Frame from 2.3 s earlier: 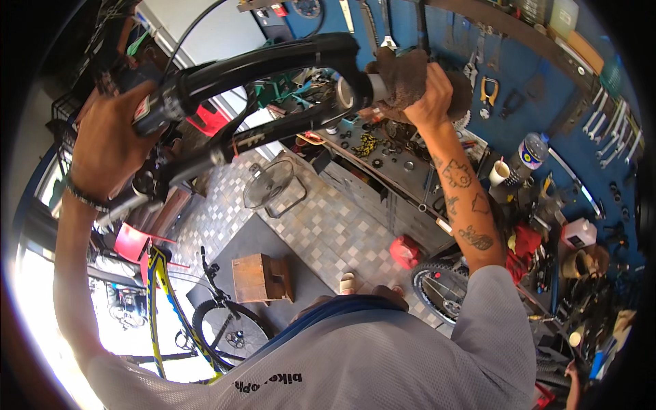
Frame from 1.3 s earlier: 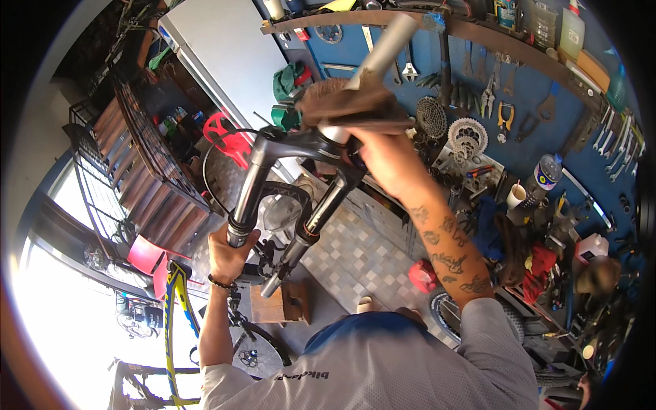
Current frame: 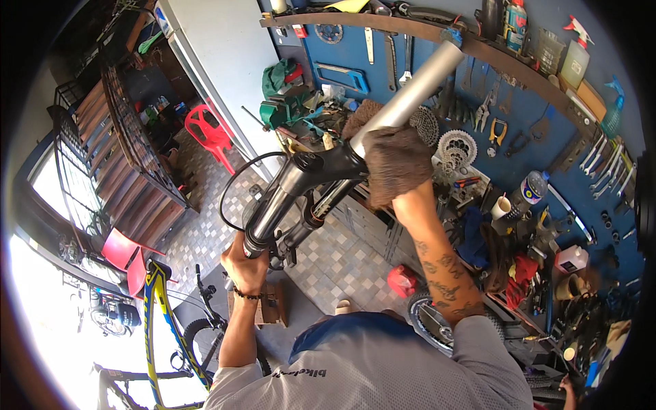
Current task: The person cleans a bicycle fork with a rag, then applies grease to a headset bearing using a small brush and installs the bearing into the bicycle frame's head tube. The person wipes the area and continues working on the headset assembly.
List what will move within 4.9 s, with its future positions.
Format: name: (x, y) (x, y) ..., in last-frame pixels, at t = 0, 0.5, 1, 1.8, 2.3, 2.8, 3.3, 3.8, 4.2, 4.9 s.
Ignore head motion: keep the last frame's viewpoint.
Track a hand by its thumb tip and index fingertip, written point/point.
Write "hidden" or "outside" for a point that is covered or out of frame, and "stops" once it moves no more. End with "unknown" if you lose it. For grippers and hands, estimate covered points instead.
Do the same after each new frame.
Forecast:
black suspension fork with silver steerer tube: (323, 172) (317, 176) (312, 178) (326, 158) (333, 258) (361, 245) (380, 248) (415, 243) (417, 253) (426, 251)
dirty grey-brown rag: (392, 156) (390, 162) (368, 150) (387, 109) (579, 239) (547, 303) stops
dark brown towel: (497, 254) (497, 254) (497, 254) (497, 254) (497, 254) (497, 242) (578, 240) (455, 237) (479, 256) (543, 220)
left hand: (264, 240)/(254, 234) (270, 238)/(261, 234) (279, 242)/(270, 241) (272, 231)/(261, 228) (288, 281)/(282, 275) (324, 291)/(317, 289) (332, 294)/(322, 292) (362, 288)/(351, 284) (356, 292)/(348, 285) (352, 296)/(346, 287)
right hand: (370, 166)/(371, 143) (374, 178)/(375, 151) (347, 168)/(345, 140) (376, 91)/(375, 84) (589, 235)/(588, 226) (486, 249)/(497, 245) (585, 259)/(574, 237) (472, 237)/(470, 225) (483, 254)/(477, 225) (539, 208)/(535, 195)

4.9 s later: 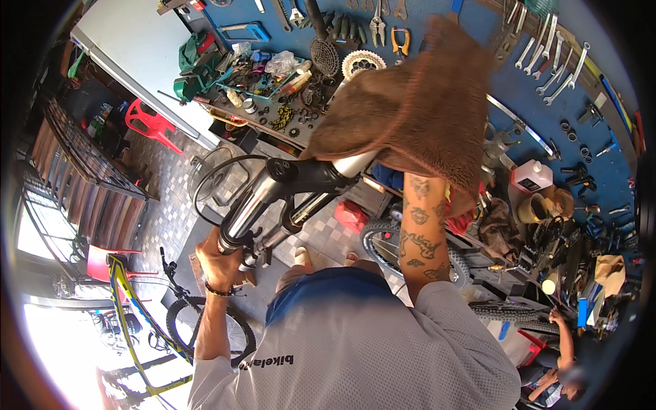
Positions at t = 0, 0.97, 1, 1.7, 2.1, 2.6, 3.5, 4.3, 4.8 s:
black suspension fork with silver steerer tube: (313, 179) (283, 214) (284, 213) (258, 175) (219, 182) (220, 173) (224, 196) (282, 185) (285, 177)
dark brown towel: (420, 113) (309, 186) (308, 183) (321, 175) (513, 196) (490, 178) (450, 150) stops
left hand: (238, 238)/(231, 230) (250, 244)/(243, 241) (251, 244)/(244, 241) (239, 232)/(233, 235) (221, 239)/(218, 241) (220, 230)/(213, 228) (227, 217)/(233, 209) (291, 204)/(291, 198) (298, 192)/(298, 190)
right hand: (401, 97)/(401, 83) (340, 205)/(311, 162) (338, 208)/(310, 163) (346, 162)/(359, 135) (534, 178)/(548, 174) (227, 188)/(229, 154) (240, 218)/(239, 206) (335, 184)/(339, 175) (326, 164)/(331, 157)

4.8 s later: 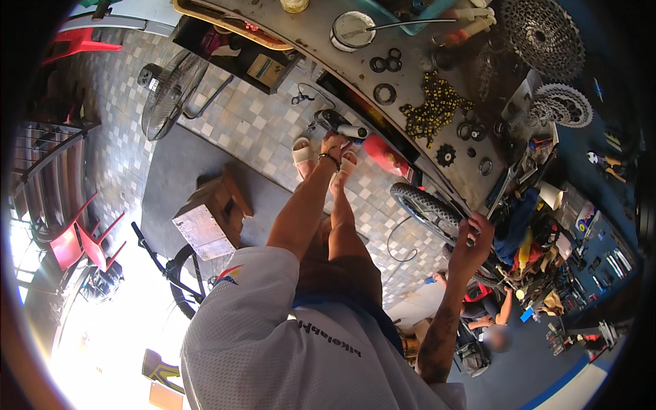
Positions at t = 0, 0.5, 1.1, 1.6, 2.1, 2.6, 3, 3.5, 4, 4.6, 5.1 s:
black suspension fork with silver steerer tube: (333, 124) (340, 126) (369, 149) stops
dark brown towel: (546, 228) (546, 228) (546, 228) (534, 236) (571, 276) (448, 273) (334, 319) (344, 336) (372, 341) (383, 356) (359, 350)
silver headset bearing ring: (486, 166) (486, 166) (518, 253) (495, 323) (514, 336) (532, 368) outside (401, 381) (424, 385) (449, 389) (424, 382)
left hand: (342, 137)/(340, 131) (340, 139)/(338, 133) (457, 258)/(459, 255) (524, 257)/(527, 252) (598, 309)/(598, 302) (468, 310)/(483, 293) (398, 398)/outside (366, 366)/(377, 391) (412, 371)/(442, 360) (412, 370)/(445, 384) (390, 357)/(410, 362)
right hand: (465, 222)/(474, 213) (474, 179)/(486, 171) (514, 256)/(512, 250) (492, 322)/(490, 319) (511, 335)/(512, 331) (534, 366)/(534, 358) (405, 331)/(399, 304) (453, 386)/(461, 374) (464, 383)/(473, 388) (452, 389)/(451, 390) (428, 369)/(428, 372)

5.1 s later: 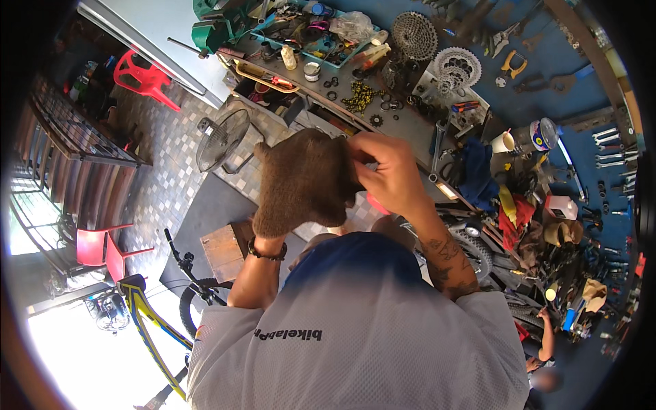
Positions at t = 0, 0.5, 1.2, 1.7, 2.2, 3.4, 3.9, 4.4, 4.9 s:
dark brown towel: (305, 179) (313, 189) (349, 180) (530, 192) (508, 175) stops
silver headset bearing ring: (332, 141) (318, 149) (367, 166) (440, 170) (488, 174) (406, 82) (422, 77) (429, 83) (434, 86)
thin black-handled brush: hidden hidden hidden hidden hidden (297, 51) (366, 62) (373, 60) (368, 55)
left hand: (335, 200)/(331, 152) (334, 192)/(321, 155) (371, 190)/(367, 163) (522, 201)/(522, 191) (328, 70)/(317, 61) (289, 47)/(298, 47) (381, 67)/(388, 57) (387, 63)/(391, 60) (383, 59)/(389, 57)
right hand: (347, 156)/(342, 150) (328, 165)/(325, 149) (424, 171)/(425, 161) (577, 260)/(570, 252) (495, 177)/(487, 174) (415, 89)/(406, 87) (446, 82)/(421, 87) (465, 87)/(428, 92) (474, 87)/(431, 96)

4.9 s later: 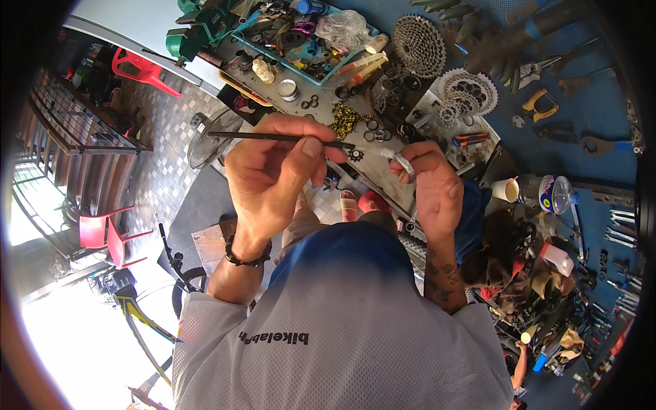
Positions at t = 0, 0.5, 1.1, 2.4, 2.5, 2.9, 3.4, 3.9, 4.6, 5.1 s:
silver headset bearing ring: (403, 167) (396, 167) (402, 170) (419, 177) (419, 176) (421, 174) (417, 174) (418, 161) stops
thin black-handled brush: (295, 139) (302, 153) (293, 154) (295, 168) (291, 166) (303, 171) (300, 167) (313, 217) (306, 191) (299, 185)
left hand: (316, 146)/(331, 135) (322, 157)/(336, 147) (317, 159)/(328, 143) (323, 173)/(334, 163) (320, 171)/(331, 162) (331, 176)/(342, 167) (334, 178)/(346, 165) (340, 199)/(356, 192) (334, 188)/(341, 171) (332, 186)/(342, 172)
right hand: (460, 186)/(401, 173) (454, 186)/(399, 170) (475, 171)/(403, 163) (482, 160)/(418, 173) (480, 157)/(419, 173) (477, 152)/(427, 181) (479, 156)/(418, 164) (490, 166)/(416, 136) (476, 155)/(417, 146) (475, 154)/(416, 153)

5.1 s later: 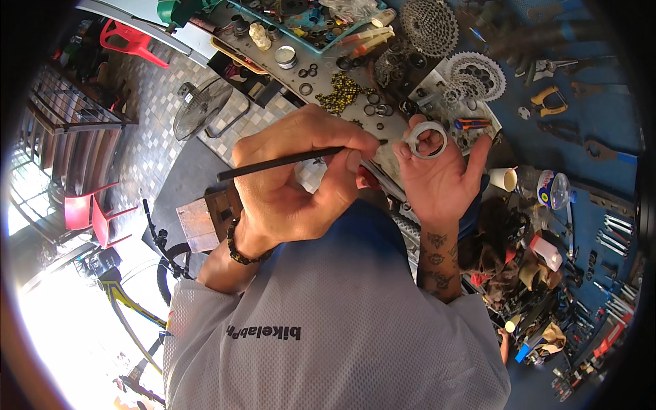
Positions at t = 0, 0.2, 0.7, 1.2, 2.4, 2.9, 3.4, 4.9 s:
silver headset bearing ring: (427, 140) (422, 143) (434, 132) (431, 131) (426, 133) (426, 127) (418, 130) (399, 129)
thin black-handled brush: (308, 156) (319, 161) (313, 155) (307, 134) (322, 169) (316, 175) (282, 148) (314, 151)
left hand: (346, 160)/(361, 144) (351, 154)/(367, 137) (343, 162)/(363, 148) (338, 141)/(357, 122) (349, 166)/(369, 155) (345, 160)/(364, 150) (305, 132)/(318, 116) (345, 151)/(354, 133)
right hand: (490, 140)/(435, 131) (493, 144)/(428, 127) (481, 128)/(440, 132) (469, 120)/(440, 129) (470, 124)/(433, 130) (488, 135)/(430, 118) (486, 137)/(428, 129) (457, 171)/(398, 131)

